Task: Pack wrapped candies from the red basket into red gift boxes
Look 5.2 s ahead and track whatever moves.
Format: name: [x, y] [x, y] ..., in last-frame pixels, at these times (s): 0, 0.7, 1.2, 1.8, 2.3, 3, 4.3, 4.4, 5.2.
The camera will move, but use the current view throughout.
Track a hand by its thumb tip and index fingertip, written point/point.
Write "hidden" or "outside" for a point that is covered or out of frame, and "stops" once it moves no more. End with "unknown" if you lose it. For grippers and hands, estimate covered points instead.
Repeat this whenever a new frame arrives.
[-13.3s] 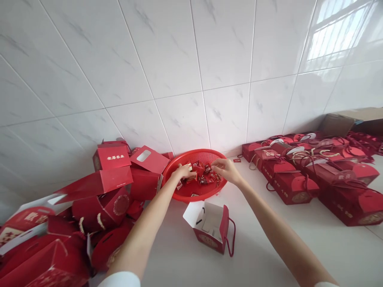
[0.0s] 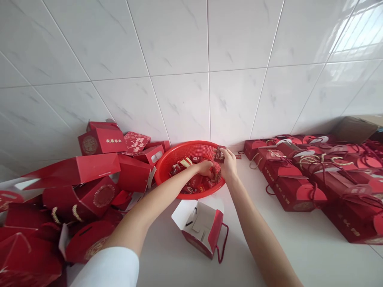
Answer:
handful of red wrapped candies: [220, 155] [216, 157] [216, 157] [217, 156] [215, 156] [215, 155] [214, 156] [214, 156] [208, 158]
right hand: [219, 149]/[220, 152] [215, 149]/[217, 151] [216, 149]/[217, 150] [217, 151]/[218, 150] [213, 153]/[215, 149] [214, 152]/[216, 152] [213, 150]/[215, 152] [213, 150]/[215, 152] [207, 153]/[210, 154]

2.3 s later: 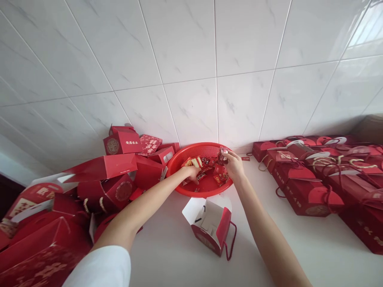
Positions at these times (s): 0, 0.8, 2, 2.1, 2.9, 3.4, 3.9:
handful of red wrapped candies: [223, 156] [223, 156] [222, 156] [222, 156] [216, 158] stops
left hand: [196, 184]/[201, 173] [209, 181]/[209, 173] [203, 158]/[205, 155] [203, 158]/[205, 156] [200, 154]/[205, 153] [200, 150]/[206, 145] [202, 156]/[200, 147]

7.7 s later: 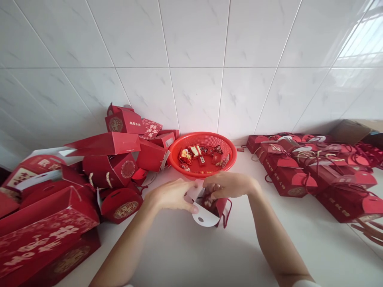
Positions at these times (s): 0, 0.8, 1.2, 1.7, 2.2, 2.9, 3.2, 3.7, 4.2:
small red gift box with cord handles: [212, 208] [225, 211] [225, 211] [224, 205] [222, 199] [219, 199] [224, 202] [229, 201] [256, 188]
handful of red wrapped candies: [209, 199] [220, 209] hidden hidden hidden hidden hidden hidden hidden
left hand: [196, 211]/[196, 194] [212, 227]/[218, 203] [223, 214]/[227, 199] [223, 208]/[225, 195] [221, 200]/[219, 186] [221, 183]/[224, 161] [227, 189]/[226, 162] [227, 194]/[224, 190] [226, 194]/[225, 194]
right hand: [211, 195]/[204, 194] [231, 201]/[232, 177] [232, 197]/[227, 193] [237, 189]/[232, 192] [235, 188]/[239, 199] [224, 178]/[227, 181] [218, 178]/[226, 185] [226, 187]/[231, 190] [270, 162]/[276, 167]

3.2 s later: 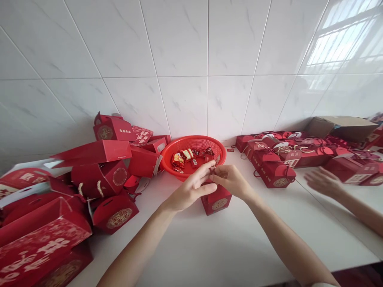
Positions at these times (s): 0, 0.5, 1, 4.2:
small red gift box with cord handles: [216, 197] [221, 196] [243, 181] [265, 158]
left hand: [217, 184]/[215, 161] [219, 191]/[217, 188] [218, 191]/[218, 192] unknown
right hand: [209, 176]/[217, 181] [217, 183]/[221, 185] [252, 156]/[258, 161] [227, 159]/[224, 162]

